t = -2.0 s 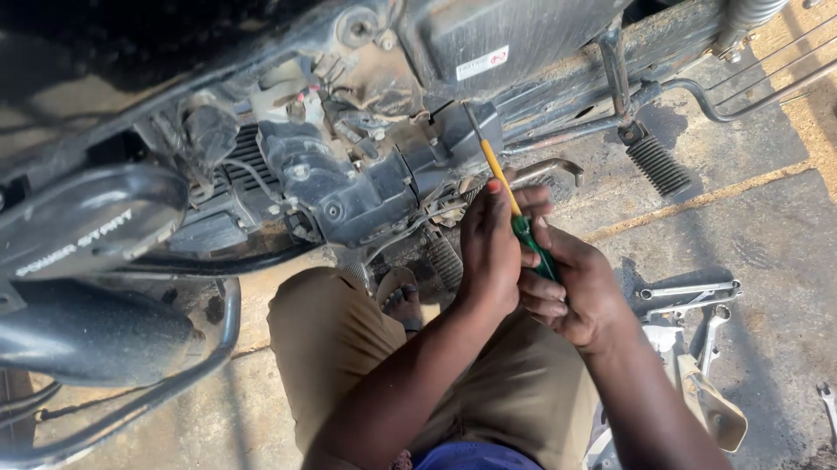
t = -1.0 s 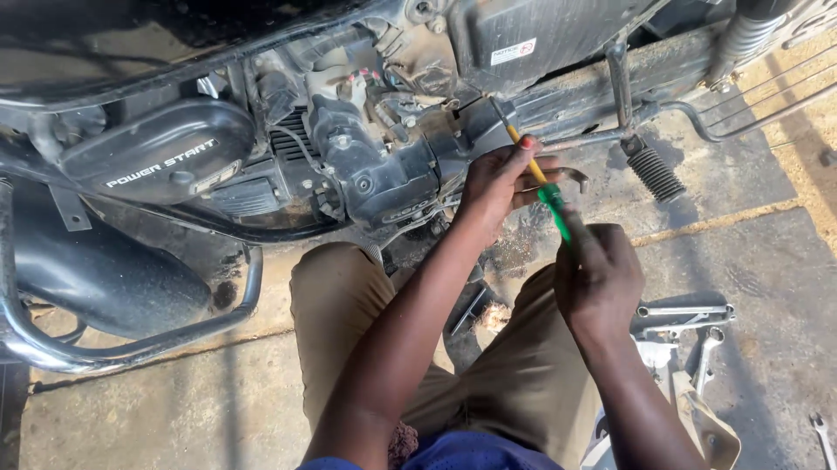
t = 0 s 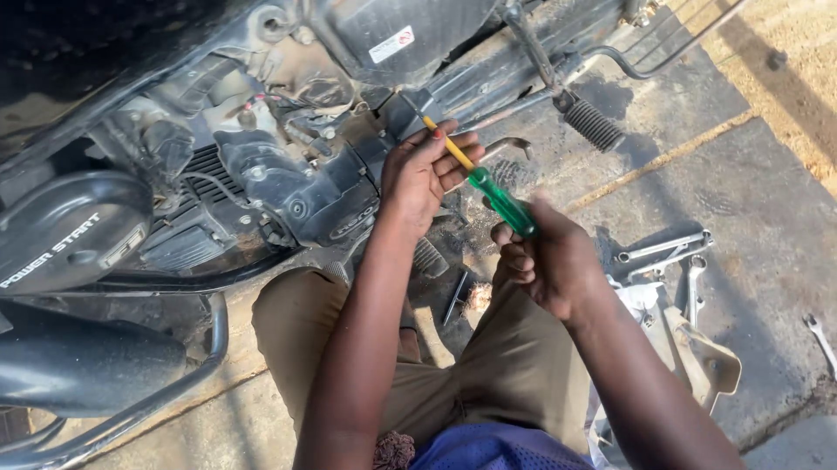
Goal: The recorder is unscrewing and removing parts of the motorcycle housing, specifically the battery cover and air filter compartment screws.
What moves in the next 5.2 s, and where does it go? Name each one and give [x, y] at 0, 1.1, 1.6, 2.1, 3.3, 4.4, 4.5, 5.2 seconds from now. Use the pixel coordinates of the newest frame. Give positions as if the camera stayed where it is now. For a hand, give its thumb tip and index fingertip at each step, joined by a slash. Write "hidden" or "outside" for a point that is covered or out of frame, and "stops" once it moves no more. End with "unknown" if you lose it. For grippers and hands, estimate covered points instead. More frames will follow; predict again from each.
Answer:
screwdriver with green handle and yellow shaft: [468, 166] [522, 146] [522, 133] [513, 133] [516, 133] [526, 126] [515, 139] [427, 160]
left hand: [442, 134]/[454, 131] [470, 91]/[472, 69] [469, 82]/[470, 61] [500, 111]/[509, 104] [496, 94]/[504, 93] [507, 94]/[516, 90] [508, 96]/[513, 100] [343, 82]/[340, 43]
right hand: [541, 195]/[497, 195] [566, 194]/[558, 181] [567, 177]/[558, 164] [550, 148]/[520, 161] [588, 168]/[552, 165] [585, 179]/[555, 161] [556, 198]/[556, 152] [465, 219]/[479, 177]

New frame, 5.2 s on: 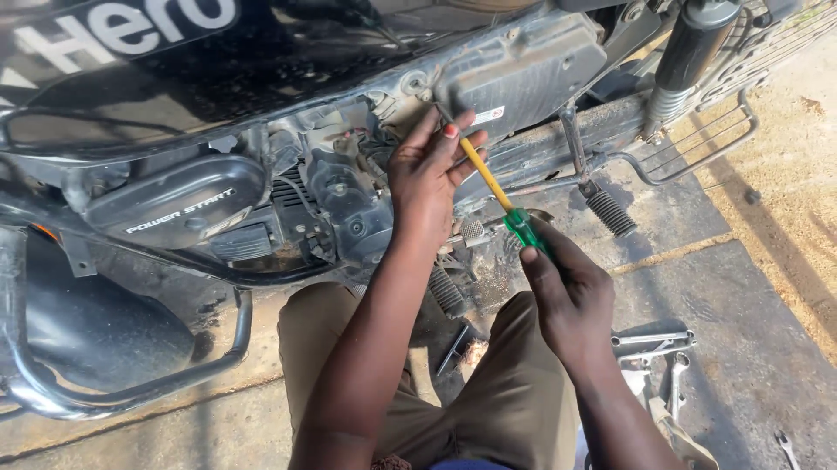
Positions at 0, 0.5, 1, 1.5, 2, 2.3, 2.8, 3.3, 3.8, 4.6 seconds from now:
screwdriver with green handle and yellow shaft: [502, 200] [490, 191] [471, 169] [492, 187] [486, 192] [483, 191] [591, 135] [592, 128] stops
left hand: [451, 128]/[450, 100] [444, 122]/[446, 104] [480, 179]/[504, 169] [481, 169]/[496, 162] [466, 163]/[485, 139] [465, 148]/[479, 131] [547, 78]/[554, 48] [547, 76]/[552, 63] [549, 78]/[549, 58] [583, 107]/[614, 108]
right hand: [529, 251]/[540, 222] [512, 236]/[518, 212] [494, 232]/[498, 207] [506, 268]/[526, 229] [503, 280]/[524, 211] [498, 250]/[497, 217] [615, 181]/[628, 155] [616, 167]/[627, 138] [615, 169]/[624, 145] [620, 137]/[581, 143]

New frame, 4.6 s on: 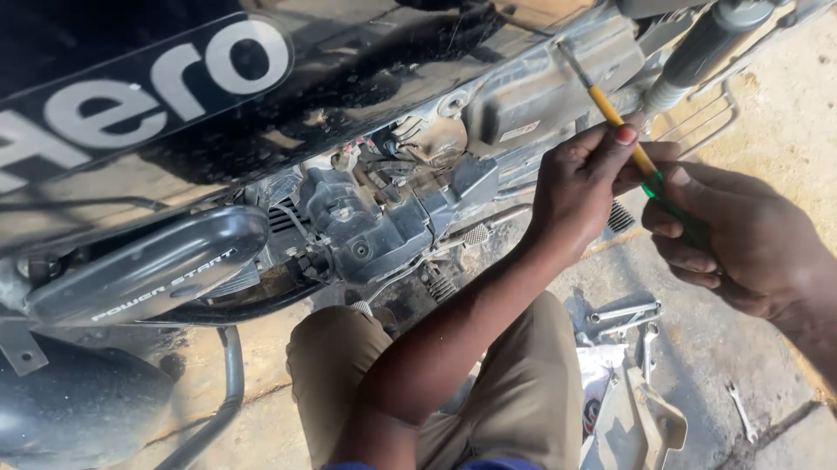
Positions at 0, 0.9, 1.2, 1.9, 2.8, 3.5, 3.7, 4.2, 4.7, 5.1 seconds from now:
screwdriver with green handle and yellow shaft: [643, 161] [663, 155] [658, 164] [705, 131] [701, 133] [717, 124] [713, 130] [718, 134] [731, 126] [723, 132]
left hand: [626, 132]/[654, 131] [627, 117]/[634, 89] [632, 117]/[652, 81] [663, 79]/[668, 61] [680, 95]/[692, 88] [704, 101]/[713, 98] [698, 101]/[699, 104] [710, 94]/[716, 94] [705, 100]/[701, 95] [704, 102]/[714, 88]
right hand: [679, 174]/[628, 175] [724, 247]/[731, 200] [732, 222]/[680, 216] [754, 173]/[734, 158] [758, 153]/[737, 173] [810, 171]/[748, 181] [779, 186]/[773, 147] [751, 196]/[764, 162] [797, 189]/[805, 168] [779, 191]/[787, 163]

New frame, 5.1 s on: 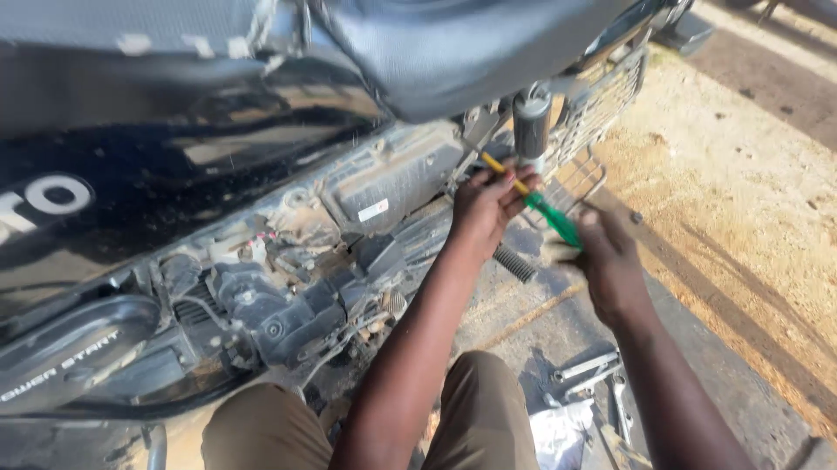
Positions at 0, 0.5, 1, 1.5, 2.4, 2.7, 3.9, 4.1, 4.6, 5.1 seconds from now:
screwdriver with green handle and yellow shaft: [523, 189] [518, 187] [517, 197] [512, 194] [456, 300] [435, 297] [426, 288] [424, 291] [420, 295] [417, 298]
left hand: [509, 171]/[517, 159] [503, 165]/[513, 169] [493, 163]/[496, 164] [490, 160]/[497, 163] [408, 242]/[415, 233] [383, 252]/[388, 242] [387, 249]/[391, 243] [385, 253]/[387, 245] [380, 249]/[381, 240] [375, 246]/[378, 235]
right hand: [563, 226]/[565, 205] [555, 231]/[556, 208] [570, 221]/[546, 219] [541, 237]/[540, 214] [480, 336]/[471, 328] [464, 331]/[456, 321] [445, 330]/[443, 305] [457, 337]/[455, 317] [439, 334]/[437, 315] [446, 335]/[441, 321]

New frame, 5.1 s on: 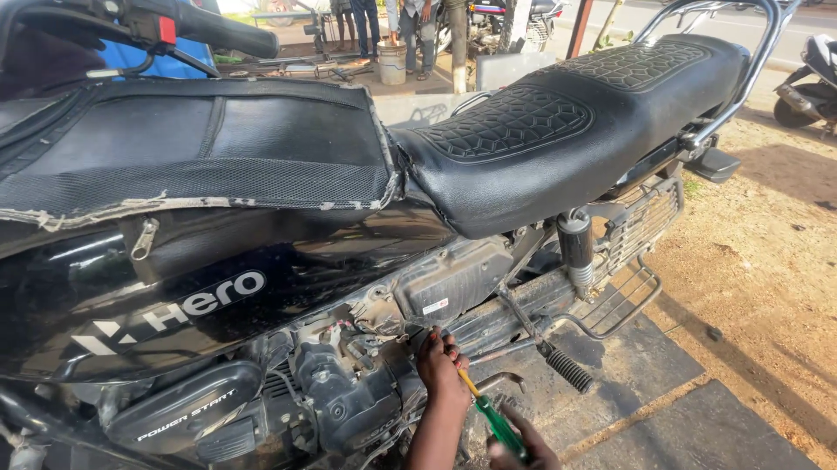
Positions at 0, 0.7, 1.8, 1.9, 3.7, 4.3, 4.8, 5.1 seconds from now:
screwdriver with green handle and yellow shaft: [473, 390] [475, 387] [512, 369] [515, 370] [517, 364] stops
left hand: [435, 336]/[438, 326] [440, 331]/[443, 326] [478, 323]/[479, 311] [480, 325]/[482, 314] [503, 337]/[507, 340] [498, 327]/[502, 326] [490, 318]/[497, 316] [488, 319]/[494, 314]
right hand: [502, 432]/[496, 419] [509, 436]/[507, 408] [546, 406]/[535, 397] [549, 407]/[537, 398] [547, 404]/[548, 377] [571, 389]/[545, 385] [531, 396]/[537, 384] [548, 399]/[534, 396]

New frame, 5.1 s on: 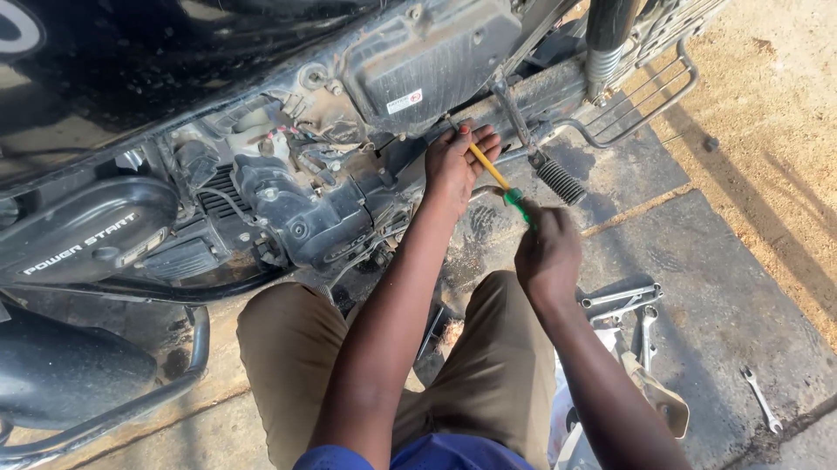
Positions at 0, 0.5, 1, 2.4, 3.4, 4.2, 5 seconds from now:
screwdriver with green handle and yellow shaft: [500, 180] [495, 186] [493, 185] [510, 203] [511, 214] [461, 207] [459, 214]
left hand: [469, 131]/[477, 124] [462, 129]/[464, 134] [461, 132]/[467, 129] [442, 122]/[447, 122] [444, 148]/[456, 145] [410, 151]/[418, 139] [431, 177]/[444, 174]
right hand: [528, 222]/[514, 219] [527, 229]/[524, 205] [533, 221]/[509, 215] [532, 248]/[533, 238] [545, 246]/[542, 236] [494, 240]/[485, 240] [511, 254]/[473, 249]

